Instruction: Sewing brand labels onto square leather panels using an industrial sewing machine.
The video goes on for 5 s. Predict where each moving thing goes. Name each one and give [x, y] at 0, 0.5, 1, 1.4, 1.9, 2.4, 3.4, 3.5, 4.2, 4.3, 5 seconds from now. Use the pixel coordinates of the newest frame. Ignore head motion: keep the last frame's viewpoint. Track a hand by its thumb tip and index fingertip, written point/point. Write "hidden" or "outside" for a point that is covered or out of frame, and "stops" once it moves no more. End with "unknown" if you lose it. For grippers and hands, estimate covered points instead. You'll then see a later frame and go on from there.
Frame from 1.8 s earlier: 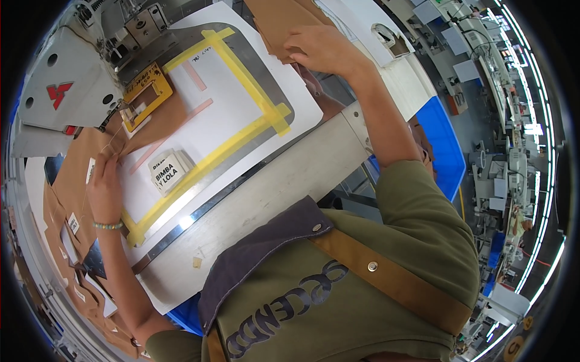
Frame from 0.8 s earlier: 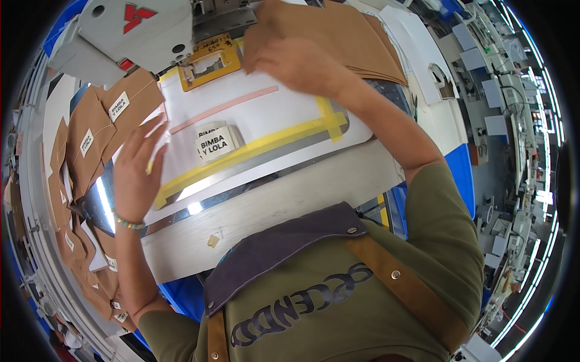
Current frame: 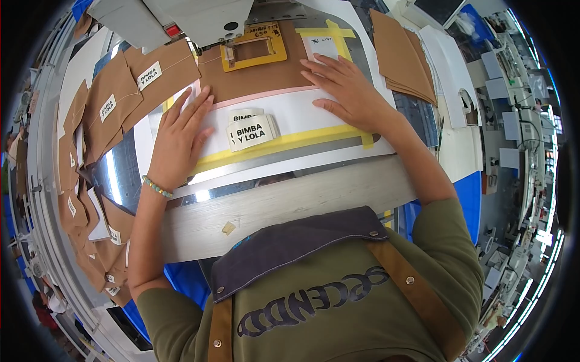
white BIMBA Y LOLA label: [250, 133] [250, 133] [250, 133] [250, 133] [250, 133] [250, 133] [249, 129] [249, 128] [252, 57] stops
left hand: [206, 130]/[210, 97] [205, 126]/[208, 92] [207, 129]/[208, 97] [206, 130]/[208, 98] [205, 131]/[208, 100] [228, 146]/[226, 99] [247, 150]/[234, 101] [246, 150]/[235, 101] [222, 105]/[221, 72] [234, 100]/[233, 68] [238, 85]/[238, 63]
right hand: [317, 101]/[305, 71] [320, 97]/[310, 64] [311, 106]/[304, 72] [311, 112]/[301, 75] [315, 111]/[302, 82] [273, 144]/[268, 121] [265, 139]/[269, 120] [265, 138]/[269, 120] [260, 63]/[260, 51] [259, 62]/[258, 51] [270, 66]/[262, 53]

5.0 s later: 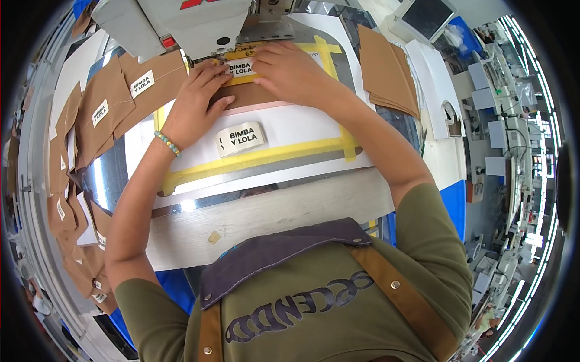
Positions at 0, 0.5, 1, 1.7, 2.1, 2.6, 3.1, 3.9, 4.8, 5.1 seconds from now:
brown leather panel: [154, 79] [154, 79] [154, 79] [154, 79] [154, 79] [154, 79] [154, 79] [154, 79] [154, 79] [146, 87]
brown leather panel: [243, 80] [243, 80] [243, 80] [242, 70] [244, 69] [223, 82] [218, 83] [216, 71] [245, 77] [226, 85]
white BIMBA Y LOLA label: [240, 68] [239, 69] [236, 69] [237, 57] [239, 57] [217, 71] [216, 72] [210, 62] [242, 70] [216, 81]
left hand: [228, 98]/[229, 76] [256, 148]/[269, 106] [365, 342]/[380, 305] [197, 125]/[210, 102] [204, 101]/[212, 71] [208, 99]/[217, 75] [210, 99]/[218, 78] [203, 88]/[201, 64] [198, 95]/[205, 87] [173, 112]/[177, 100]
right hand: [260, 80]/[252, 67] [259, 76]/[239, 75] [254, 78]/[235, 74] [244, 74]/[234, 65] [311, 41]/[306, 33] [312, 44]/[305, 37] [311, 45]/[304, 38] [308, 47]/[303, 40] [286, 87]/[287, 83] [306, 89]/[306, 87]

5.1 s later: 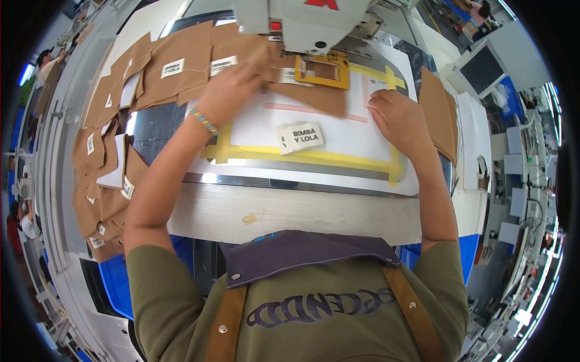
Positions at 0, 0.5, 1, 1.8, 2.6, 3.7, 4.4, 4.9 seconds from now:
brown leather panel: [236, 56] [182, 54] stops
brown leather panel: [304, 83] [219, 70] [182, 73] [201, 75] stops
brown leather panel: hidden [442, 113] [442, 113] [440, 104] [352, 98] [324, 84] [326, 88] [324, 89]
white BIMBA Y LOLA label: [295, 77] [209, 74] [177, 76] [202, 75] stops
left hand: [247, 89]/[254, 80] [177, 88]/[175, 73] [161, 87]/[164, 70] [266, 92]/[275, 74] [288, 100]/[297, 96] [265, 124]/[278, 97] stops
right hand: [374, 110]/[374, 108] [414, 132]/[415, 125] [424, 130]/[426, 124] [427, 112]/[428, 107] [360, 135]/[365, 110] [359, 126]/[360, 96] [358, 141]/[358, 110] [359, 137]/[356, 115]

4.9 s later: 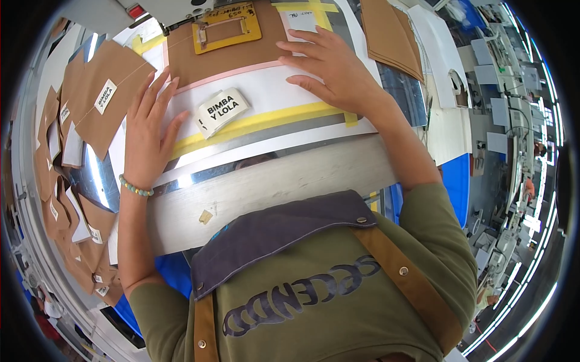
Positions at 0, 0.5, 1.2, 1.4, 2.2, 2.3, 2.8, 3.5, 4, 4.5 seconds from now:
brown leather panel: [227, 47] [225, 43] [225, 43] [225, 43] [225, 43] [225, 43] [225, 43] [225, 43] [224, 33] [230, 28]
white BIMBA Y LOLA label: [223, 107] [224, 103] [231, 31] [226, 31] [224, 31] [221, 32] [218, 33] [216, 33] [221, 21] [220, 20]
left hand: [181, 112]/[177, 79] [213, 127]/[208, 90] [197, 97]/[198, 57] [214, 76]/[214, 39] [216, 74]/[213, 39] [213, 74]/[212, 40] [192, 79]/[194, 49] unknown
right hand: [293, 83]/[282, 59] [236, 116]/[224, 96] [239, 42]/[236, 28] [234, 42]/[228, 28] [242, 54]/[243, 35] [239, 55]/[241, 33] [240, 39]/[222, 40] [238, 42]/[223, 39] [231, 38]/[222, 27] [293, 7]/outside

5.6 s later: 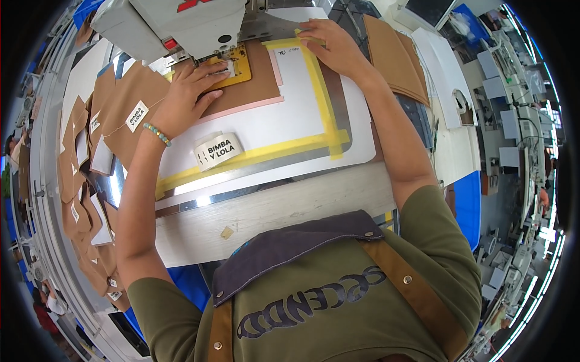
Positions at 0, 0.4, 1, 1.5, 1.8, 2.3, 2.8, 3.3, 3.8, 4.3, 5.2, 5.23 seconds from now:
brown leather panel: [231, 79] [231, 75] [225, 72] [230, 69] [245, 73] [127, 104] [153, 98] stops
brown leather panel: hidden hidden hidden hidden [397, 59] [391, 56] [383, 45] [264, 69] [243, 75] [244, 75] [244, 80] [245, 80]
white BIMBA Y LOLA label: [223, 70] [222, 65] [217, 62] [224, 63] [236, 67] [126, 114] [142, 106] stops
left hand: [212, 91]/[225, 73] [212, 84]/[224, 68] [189, 102]/[184, 76] [189, 93]/[190, 85] [195, 102]/[198, 96] [105, 148]/[105, 142] [163, 129]/[168, 105] [219, 111]/[226, 99] [195, 135]/[207, 111] [206, 136]/[206, 106] [203, 140]/[202, 109] [203, 140]/[202, 109]
right hand: [304, 43]/[300, 36] [304, 44]/[301, 38] [269, 81]/[267, 65] [272, 83]/[276, 76] [301, 81]/[302, 80] [384, 81]/[382, 77] [368, 55]/[365, 44] [263, 110]/[255, 105] [301, 115]/[291, 85] [302, 112]/[291, 81] [303, 112]/[290, 85] [303, 113]/[289, 86]

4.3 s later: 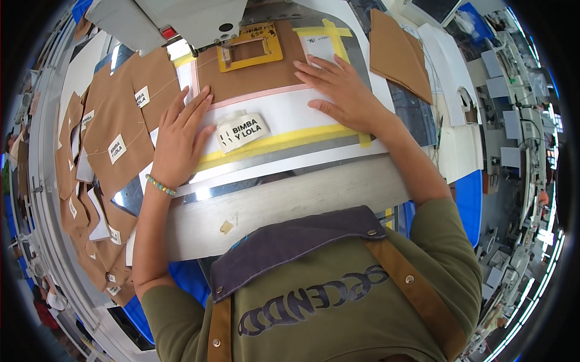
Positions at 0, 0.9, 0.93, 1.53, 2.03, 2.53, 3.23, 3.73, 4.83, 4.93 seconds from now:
white BIMBA Y LOLA label: [246, 129] [246, 129] [246, 129] [246, 129] [246, 129] [261, 120] [247, 56] [244, 55] stops
left hand: [209, 127]/[210, 96] [206, 132]/[206, 99] [206, 131]/[206, 99] [210, 130]/[209, 100] [214, 138]/[212, 102] [243, 146]/[240, 106] [241, 98]/[243, 64] [237, 91]/[237, 62] [208, 90]/[209, 64] [206, 87]/[208, 62]
right hand: [310, 104]/[298, 72] [311, 104]/[297, 76] [311, 105]/[297, 78] [311, 105]/[298, 79] [292, 120]/[281, 99] [275, 134]/[276, 117] [257, 64]/[252, 51] [263, 68]/[254, 56] [254, 66]/[240, 61] [252, 64]/[239, 59]

